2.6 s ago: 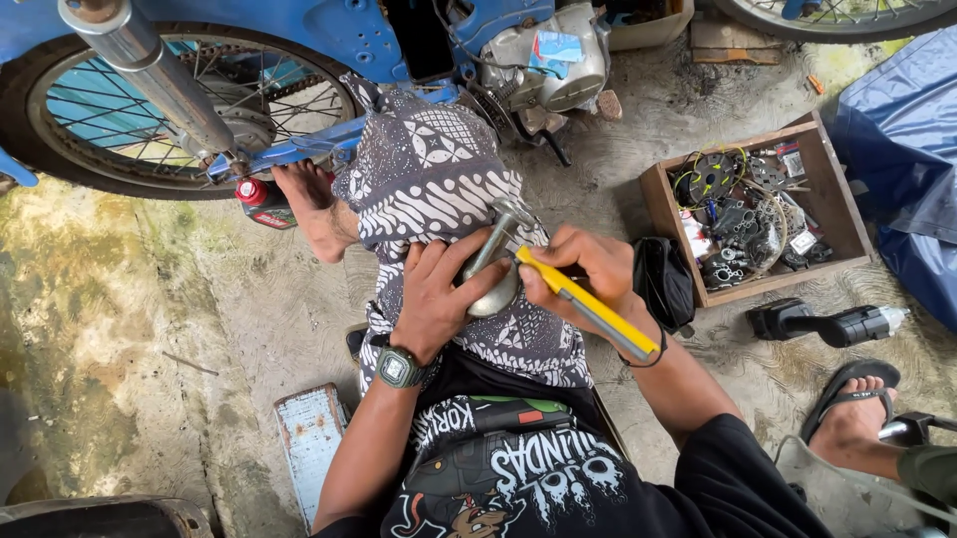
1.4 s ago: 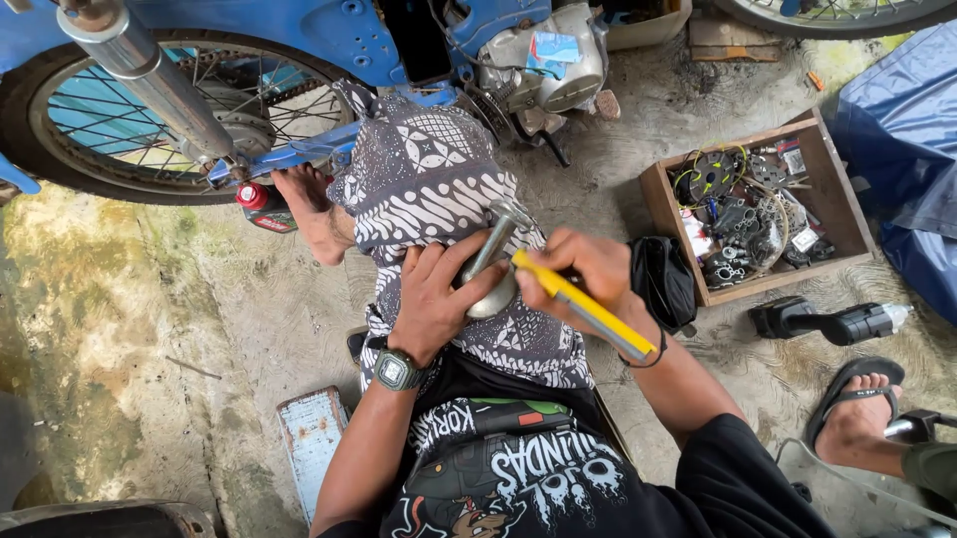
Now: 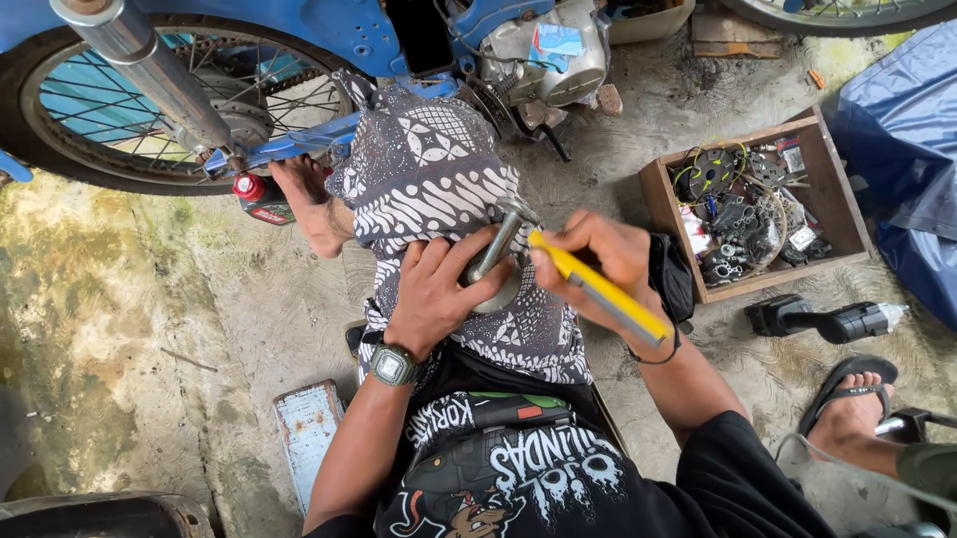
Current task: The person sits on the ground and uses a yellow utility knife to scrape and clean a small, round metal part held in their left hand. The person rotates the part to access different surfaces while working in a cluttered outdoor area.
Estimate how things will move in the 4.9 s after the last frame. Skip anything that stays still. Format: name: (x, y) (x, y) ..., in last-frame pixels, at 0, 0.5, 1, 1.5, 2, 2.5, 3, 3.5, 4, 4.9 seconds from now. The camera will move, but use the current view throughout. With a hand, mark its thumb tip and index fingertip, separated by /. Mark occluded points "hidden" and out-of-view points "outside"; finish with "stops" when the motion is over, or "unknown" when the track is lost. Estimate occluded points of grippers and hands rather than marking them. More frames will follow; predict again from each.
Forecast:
yellow and gray utility knife: (600, 288) (600, 289) (589, 298) (578, 295) (582, 301) (549, 291) (541, 214) (513, 161) (553, 245) (519, 246)
round silver metal part with stem: (496, 262) (497, 262) (490, 262) (478, 260) (469, 257) (444, 263) (453, 265) (457, 252) (397, 196) (401, 201)
left hand: (495, 268)/(503, 268) (497, 266)/(502, 272) (482, 280)/(499, 265) (469, 269)/(458, 245) (482, 265)/(431, 227) (503, 282)/(431, 284) (461, 337)/(420, 308) (478, 333)/(444, 265) (455, 242)/(403, 213) (433, 238)/(400, 214)
right hand: (537, 248)/(550, 252) (536, 253)/(552, 255) (527, 264)/(545, 261) (514, 263)/(531, 262) (528, 262)/(539, 254) (498, 242)/(514, 235) (467, 179)/(486, 169) (436, 168)/(444, 146) (474, 227)/(492, 211) (446, 214)/(458, 206)

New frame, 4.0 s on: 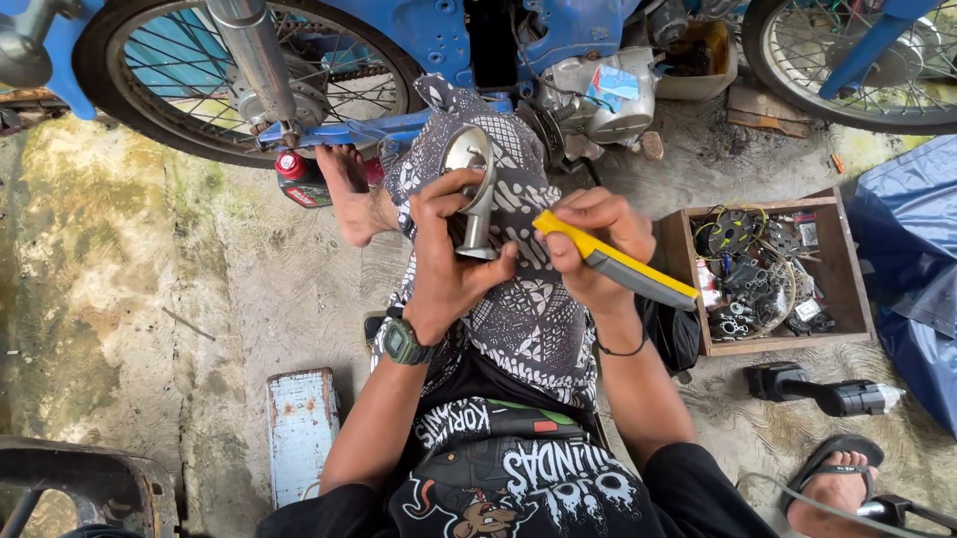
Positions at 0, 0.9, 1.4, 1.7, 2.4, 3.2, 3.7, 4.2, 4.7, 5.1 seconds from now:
yellow and gray utility knife: (615, 262) (579, 258) (570, 268) (573, 262) (569, 259) (574, 254) (567, 261) (563, 275) (580, 313) (583, 314)
round silver metal part with stem: (474, 191) (479, 196) (472, 195) (474, 195) (473, 193) (473, 195) (471, 197) (464, 204) (478, 236) (479, 239)
left hand: (520, 244)/(475, 208) (504, 236)/(472, 208) (496, 239)/(467, 208) (499, 239)/(468, 208) (499, 236)/(468, 209) (496, 236)/(465, 210) (496, 241)/(466, 213) (491, 246)/(463, 220) (499, 285)/(471, 252) (500, 287)/(470, 254)
right hand: (544, 232)/(560, 221) (516, 216)/(525, 212) (495, 231)/(510, 230) (506, 218)/(517, 220) (496, 226)/(509, 227) (509, 208)/(518, 214) (504, 215)/(512, 219) (492, 230)/(506, 230) (499, 262)/(515, 266) (500, 266)/(521, 268)

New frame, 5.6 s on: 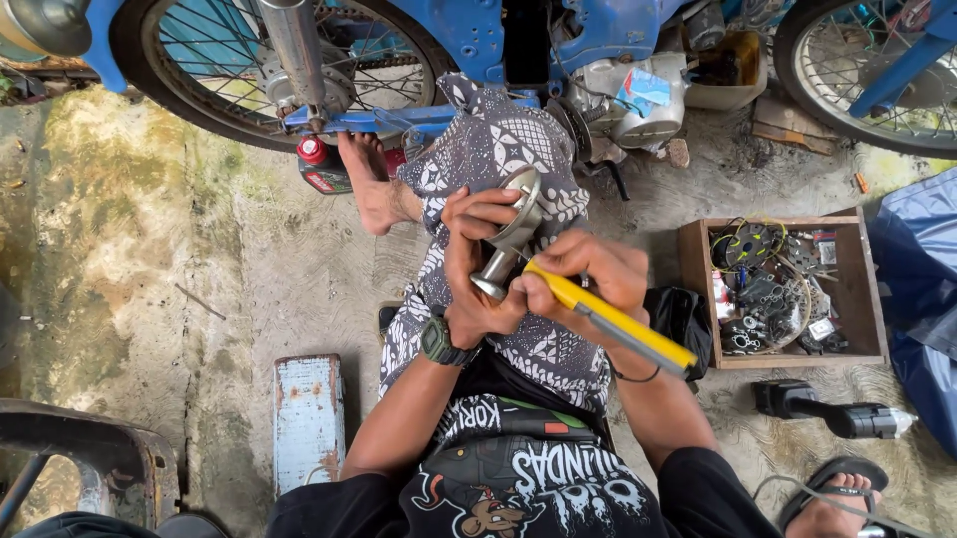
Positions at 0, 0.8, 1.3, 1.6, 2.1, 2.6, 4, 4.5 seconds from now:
yellow and gray utility knife: (609, 318) (611, 306) (611, 303) (621, 290) (613, 304) (605, 308) (616, 306) (606, 315)
right hand: (526, 275)/(541, 271) (527, 262)/(545, 263) (525, 265)/(540, 259) (535, 248)/(556, 248) (526, 262)/(547, 260) (521, 277)/(538, 269) (530, 272)/(554, 266) (519, 276)/(540, 272)

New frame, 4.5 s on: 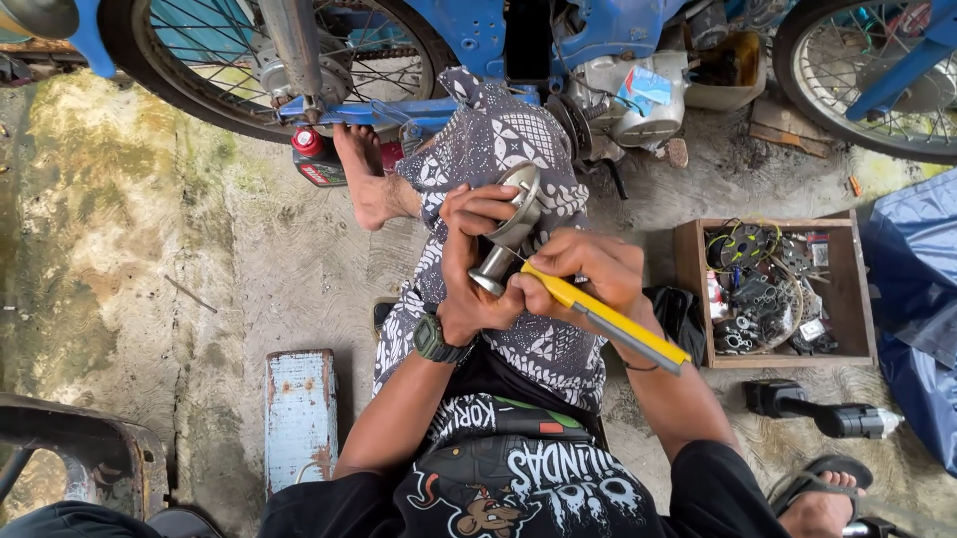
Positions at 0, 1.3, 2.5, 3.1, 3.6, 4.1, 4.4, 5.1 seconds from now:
yellow and gray utility knife: (604, 315) (614, 301) (622, 300) (620, 300) (617, 299) (610, 304) (615, 296) (617, 288)
right hand: (517, 276)/(538, 271) (523, 270)/(544, 262) (538, 255)/(554, 253) (534, 268)/(552, 259) (530, 257)/(548, 253) (523, 264)/(542, 257) (525, 261)/(539, 257) (526, 246)/(548, 248)

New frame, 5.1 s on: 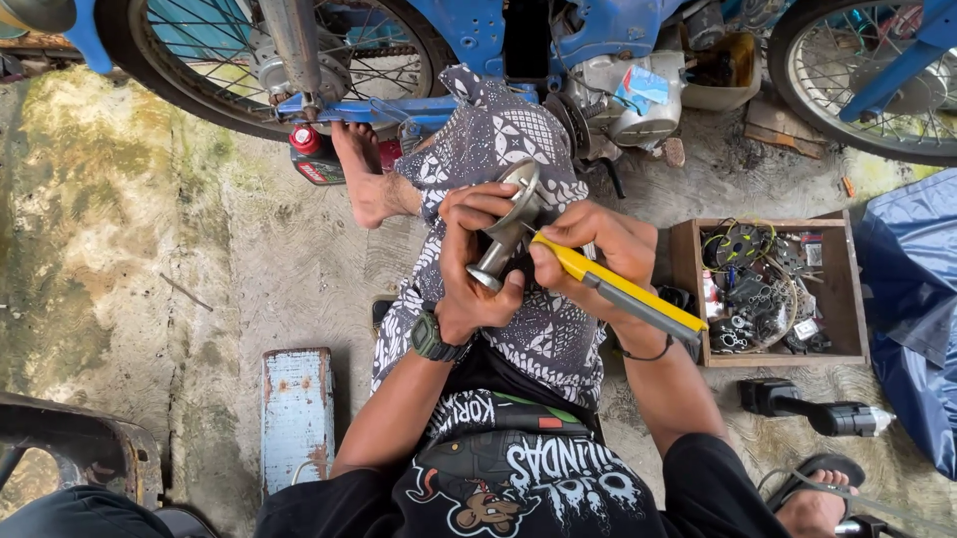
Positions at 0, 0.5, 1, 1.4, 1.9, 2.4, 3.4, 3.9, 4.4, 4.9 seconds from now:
yellow and gray utility knife: (618, 285) (648, 280) (671, 336) (655, 366) (635, 303) (611, 266) (588, 307) (587, 311) (571, 321) (563, 329)
round silver metal part with stem: (508, 227) (509, 219) (513, 272) (512, 281) (510, 229) (485, 217) (490, 221) (489, 232) stops
left hand: (524, 272)/(498, 239) (549, 267)/(503, 233) (580, 335)/(510, 282) (579, 313)/(516, 280) (492, 292)/(438, 231) (391, 188)/(460, 201) (418, 179)/(465, 199) (423, 205)/(461, 212) stops
right hand: (528, 243)/(549, 246) (561, 241)/(580, 240) (641, 313)/(614, 292) (554, 349)/(591, 301) (571, 247)/(592, 231) (556, 206)/(561, 199) (525, 265)/(541, 261) (517, 269)/(537, 261) (507, 279)/(524, 269) (502, 281)/(517, 276)

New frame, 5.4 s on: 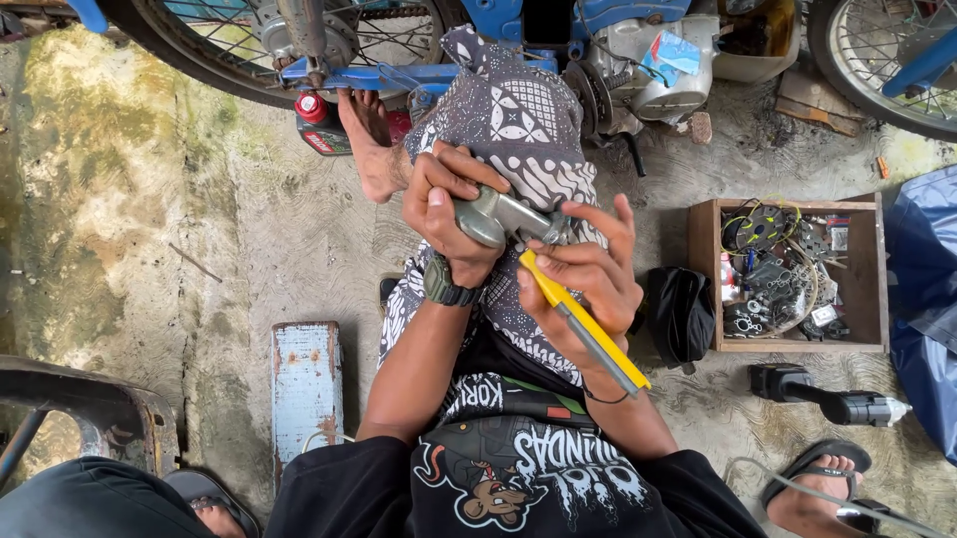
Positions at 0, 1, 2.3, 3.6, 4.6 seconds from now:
yellow and gray utility knife: (583, 321) (588, 305) (595, 282) (607, 268) (613, 263)
left hand: (438, 187)/(472, 196) (441, 189)/(474, 199) (444, 177)/(478, 194) (453, 174)/(483, 196) (460, 161)/(484, 186)
right hand: (520, 269)/(530, 267) (521, 252)/(534, 248) (515, 247)/(527, 232) (533, 249)/(533, 240) (539, 256)/(541, 243)

